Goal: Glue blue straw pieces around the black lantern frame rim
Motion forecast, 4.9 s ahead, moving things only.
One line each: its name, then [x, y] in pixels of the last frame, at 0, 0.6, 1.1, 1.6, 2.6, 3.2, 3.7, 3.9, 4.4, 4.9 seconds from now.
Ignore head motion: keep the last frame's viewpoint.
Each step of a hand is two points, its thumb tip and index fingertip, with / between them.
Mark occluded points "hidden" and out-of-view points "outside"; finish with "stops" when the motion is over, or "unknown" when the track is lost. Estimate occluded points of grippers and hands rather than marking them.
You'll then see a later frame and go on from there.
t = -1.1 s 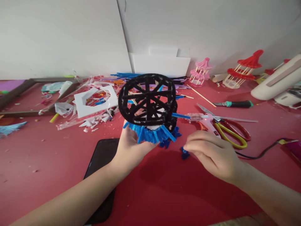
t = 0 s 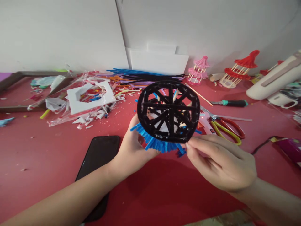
black lantern frame with blue fringe: [167, 117] [147, 106] [147, 108] [162, 115] [164, 115] [166, 117] stops
short blue straw piece: hidden [179, 149] [179, 149] [186, 146] [184, 149] [189, 144] [190, 146] [190, 146] [189, 146] [185, 146]
left hand: [166, 149]/[156, 115] [165, 132]/[152, 125] [167, 136]/[151, 120] [166, 141]/[157, 129] [167, 144]/[160, 129] [178, 149]/[167, 120] [178, 151]/[170, 125] [178, 151]/[169, 125] unknown
right hand: [192, 141]/[184, 144] [187, 151]/[182, 154] [186, 147]/[180, 150] [195, 148]/[188, 147] [188, 143]/[189, 144] [187, 147]/[191, 155] [188, 150]/[188, 157] [188, 148]/[187, 156] [193, 141]/[202, 135] [189, 143]/[190, 150]

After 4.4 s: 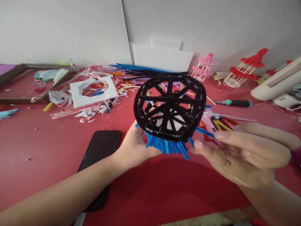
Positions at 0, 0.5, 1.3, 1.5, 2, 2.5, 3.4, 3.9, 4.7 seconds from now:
black lantern frame with blue fringe: [171, 114] [171, 114] [146, 99] [146, 99] [152, 101] [161, 105] [170, 111] [167, 110] [172, 113]
short blue straw piece: hidden hidden hidden hidden [179, 139] [191, 131] [187, 132] [189, 123] [189, 137]
right hand: [195, 138]/[206, 132] [191, 140]/[191, 146] [185, 144]/[176, 145] [184, 146]/[174, 149] [185, 139]/[177, 138] [196, 133]/[192, 131] [195, 131]/[190, 129] [198, 124]/[193, 120] [201, 130]/[195, 134]

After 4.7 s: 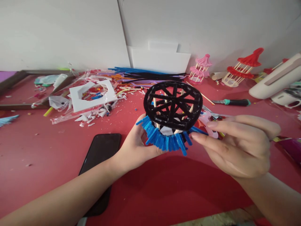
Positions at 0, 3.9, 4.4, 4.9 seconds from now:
black lantern frame with blue fringe: [171, 115] [151, 104] [151, 104] [140, 101]
pink hot glue gun: [206, 119] [221, 145] [222, 145] [214, 131]
left hand: [173, 148]/[161, 121] [165, 134]/[147, 107] [164, 134]/[149, 113] [160, 127]/[149, 115]
right hand: [200, 131]/[194, 135] [207, 139]/[208, 141] [207, 138]/[213, 144] unknown

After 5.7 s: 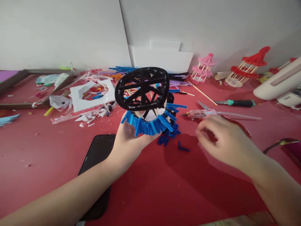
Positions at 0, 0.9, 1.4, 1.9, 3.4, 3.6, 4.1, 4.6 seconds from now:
black lantern frame with blue fringe: [144, 102] [169, 113] [165, 111] [171, 115] stops
short blue straw piece: [184, 149] [190, 138] [184, 134] [186, 142] [186, 146] [186, 146] [190, 145] [187, 146]
left hand: [162, 130]/[150, 115] [166, 141]/[154, 112] [169, 142]/[159, 120] [181, 152]/[167, 115] [176, 154]/[169, 117] [178, 157]/[169, 110] [178, 156]/[169, 121] [186, 157]/[174, 115]
right hand: [201, 133]/[202, 134] [194, 138]/[194, 144] [193, 145]/[186, 139] [189, 139]/[193, 139] [193, 144]/[189, 147] [192, 146]/[189, 148] [197, 142]/[193, 142] [192, 148]/[190, 145]

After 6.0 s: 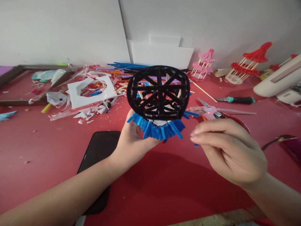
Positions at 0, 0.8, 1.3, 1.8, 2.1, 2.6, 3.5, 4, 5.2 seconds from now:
black lantern frame with blue fringe: [158, 102] [168, 107] [166, 106] [170, 110] [171, 111] [172, 112] [145, 97] [163, 107] [171, 114]
short blue straw piece: [196, 144] [189, 133] [187, 133] [189, 140] [191, 145] [189, 148] hidden hidden hidden
short blue straw piece: hidden hidden hidden hidden hidden hidden [174, 152] [197, 140] [195, 142]
left hand: [174, 138]/[158, 111] [172, 143]/[160, 106] [173, 140]/[163, 116] [168, 147]/[164, 124] [174, 149]/[171, 129] [175, 152]/[166, 129] [167, 127]/[155, 114] [171, 138]/[159, 115] [175, 154]/[166, 129]
right hand: [203, 138]/[192, 141] [196, 134]/[192, 132] [195, 139]/[189, 133] unknown

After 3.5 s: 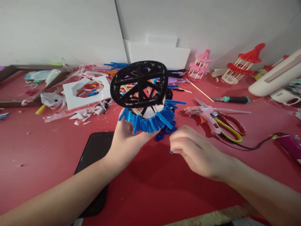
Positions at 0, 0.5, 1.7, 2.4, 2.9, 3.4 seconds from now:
black lantern frame with blue fringe: [142, 97] [160, 107] [167, 114] [173, 120] stops
short blue straw piece: [171, 152] [193, 139] [191, 141] [191, 151] [192, 151] [190, 154]
left hand: [164, 127]/[152, 114] [167, 138]/[155, 116] [172, 154]/[163, 129] [171, 156]/[164, 127] [174, 158]/[166, 129] [174, 157]/[171, 135]
right hand: [178, 146]/[172, 154] [198, 138]/[189, 141] [197, 131]/[204, 136] [199, 138]/[214, 138] [214, 173]/[195, 153] [220, 180]/[193, 146]

